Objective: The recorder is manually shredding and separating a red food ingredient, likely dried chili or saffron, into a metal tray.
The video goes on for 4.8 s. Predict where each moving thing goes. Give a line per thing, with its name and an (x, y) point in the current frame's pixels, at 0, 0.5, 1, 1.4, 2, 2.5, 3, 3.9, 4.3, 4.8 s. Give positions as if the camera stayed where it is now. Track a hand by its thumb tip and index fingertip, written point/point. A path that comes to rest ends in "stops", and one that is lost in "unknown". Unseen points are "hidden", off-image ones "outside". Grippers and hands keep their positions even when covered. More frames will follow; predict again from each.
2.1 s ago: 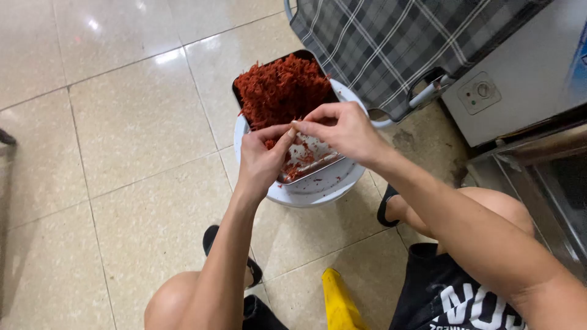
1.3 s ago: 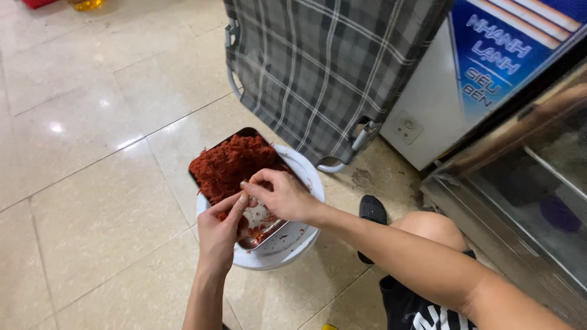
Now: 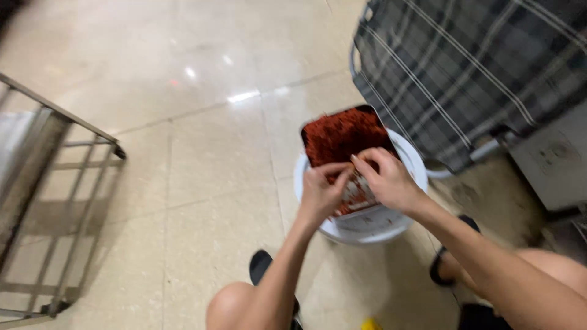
small clump of red shredded food: (353, 165) (350, 157) (347, 155) (348, 159) (342, 161) (352, 178) hidden hidden hidden hidden
small clump of red shredded food: hidden hidden hidden hidden hidden hidden (385, 167) (353, 160) stops
left hand: (350, 169)/(353, 168) (348, 162)/(348, 158) (340, 156)/(342, 154) (348, 161)/(347, 156) (338, 160)/(337, 158) (352, 178)/(348, 177) (351, 175)/(346, 178) (349, 161)/(352, 161) (354, 163)/(355, 159) (348, 159)/(349, 157)
right hand: (357, 161)/(361, 163) (353, 153)/(349, 159) (360, 153)/(359, 153) (353, 157)/(352, 156) (366, 143)/(363, 150) (380, 170)/(375, 164) (396, 171)/(396, 170) (360, 160)/(359, 156) (356, 157)/(356, 160) (359, 161)/(358, 151)

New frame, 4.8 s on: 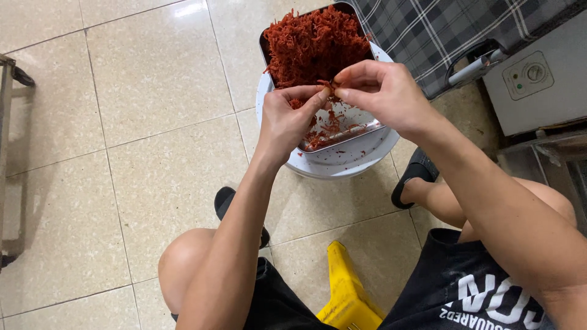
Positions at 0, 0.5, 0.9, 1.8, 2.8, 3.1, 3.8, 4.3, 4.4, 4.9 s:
left hand: (326, 92)/(327, 90) (331, 94)/(332, 94) (327, 93)/(326, 91) (328, 94)/(327, 91) (316, 89)/(315, 86) (319, 88)/(321, 87) (316, 85)/(318, 84) (320, 90)/(322, 84) stops
right hand: (340, 93)/(337, 81) (335, 88)/(334, 91) (335, 85)/(333, 94) (339, 82)/(336, 85) (352, 67)/(343, 71) (342, 78)/(336, 82) (346, 79)/(345, 72) (335, 91)/(328, 90) stops

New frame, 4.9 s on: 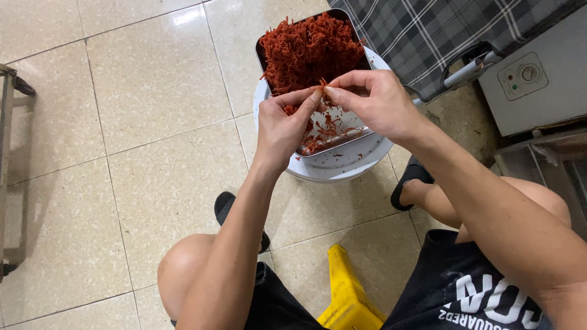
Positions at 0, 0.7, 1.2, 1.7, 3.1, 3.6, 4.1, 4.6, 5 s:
small clump of red shredded food: hidden hidden hidden (319, 108) (329, 90) (328, 91) (318, 88) (307, 88) (312, 90)
left hand: (318, 94)/(320, 88) (316, 114)/(315, 113) (306, 90)/(310, 100) (292, 84)/(307, 98) (319, 83)/(329, 97) (319, 86)/(328, 103) (305, 84)/(313, 88) (291, 78)/(304, 87) (302, 82)/(310, 91)
right hand: (331, 93)/(327, 92) (339, 116)/(331, 106) (335, 131)/(326, 125) (334, 115)/(321, 107) (335, 82)/(333, 83) (332, 82)/(325, 89) (336, 87)/(326, 82) (350, 72)/(338, 62) (327, 96)/(322, 91)

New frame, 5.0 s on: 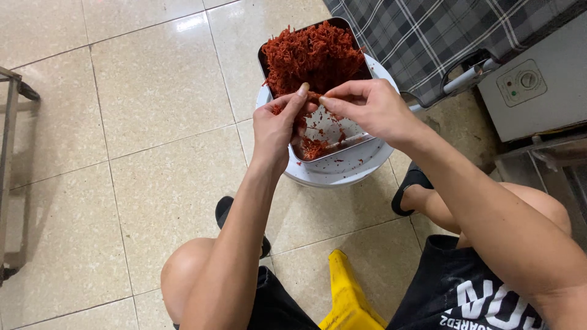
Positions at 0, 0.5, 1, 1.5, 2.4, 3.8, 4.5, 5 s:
small clump of red shredded food: (313, 97) (314, 98) (311, 98) (324, 94) (325, 97) (321, 96) (314, 92) (324, 102)
left hand: (303, 89)/(311, 98) (306, 89)/(312, 102) (303, 87)/(311, 98) (320, 100)/(324, 96) (323, 104)/(324, 100) (319, 102)/(318, 99) (311, 102)/(312, 99) (321, 106)/(327, 106)
right hand: (327, 103)/(322, 98) (327, 98)/(324, 97) (324, 106)/(319, 105) (331, 91)/(325, 93) (329, 93)/(327, 99) (328, 96)/(320, 106) (343, 89)/(340, 89) (331, 96)/(330, 99)

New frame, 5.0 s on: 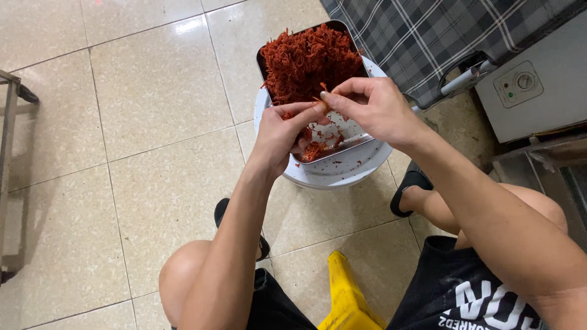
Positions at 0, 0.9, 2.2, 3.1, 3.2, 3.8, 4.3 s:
small clump of red shredded food: (322, 103) (328, 115) (329, 115) (331, 106) stops
left hand: (319, 107)/(325, 107) (326, 122)/(333, 123) (318, 118)/(321, 115) (326, 109)/(332, 109) stops
right hand: (329, 97)/(328, 101) (332, 114)/(334, 110) (342, 114)/(333, 123) (337, 103)/(334, 103) (337, 102)/(333, 102) (334, 102)/(332, 102) (337, 98)/(333, 104)

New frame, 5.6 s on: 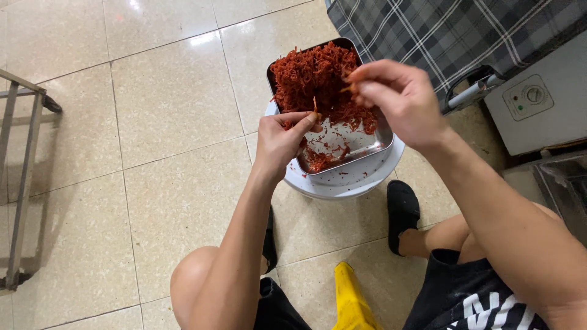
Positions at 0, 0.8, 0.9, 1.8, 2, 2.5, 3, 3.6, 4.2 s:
small clump of red shredded food: (317, 114) (329, 115) (327, 109) (335, 112) (331, 111) (328, 100) hidden hidden hidden
small clump of red shredded food: hidden hidden hidden hidden hidden hidden hidden (345, 141) (330, 128)
left hand: (314, 116)/(316, 117) (324, 116)/(326, 115) (317, 114)/(318, 112) (329, 120)/(333, 115) (325, 116)/(328, 114) (315, 119)/(316, 117) (319, 110)/(317, 120) (322, 116)/(320, 125) (326, 132)/(325, 131)
right hand: (371, 83)/(359, 78) (332, 112)/(329, 116) (339, 102)/(333, 107) (337, 103)/(332, 107) (337, 104)/(329, 106) (342, 102)/(339, 98) (340, 146)/(346, 134) (354, 147)/(349, 144) (338, 131)/(339, 128)

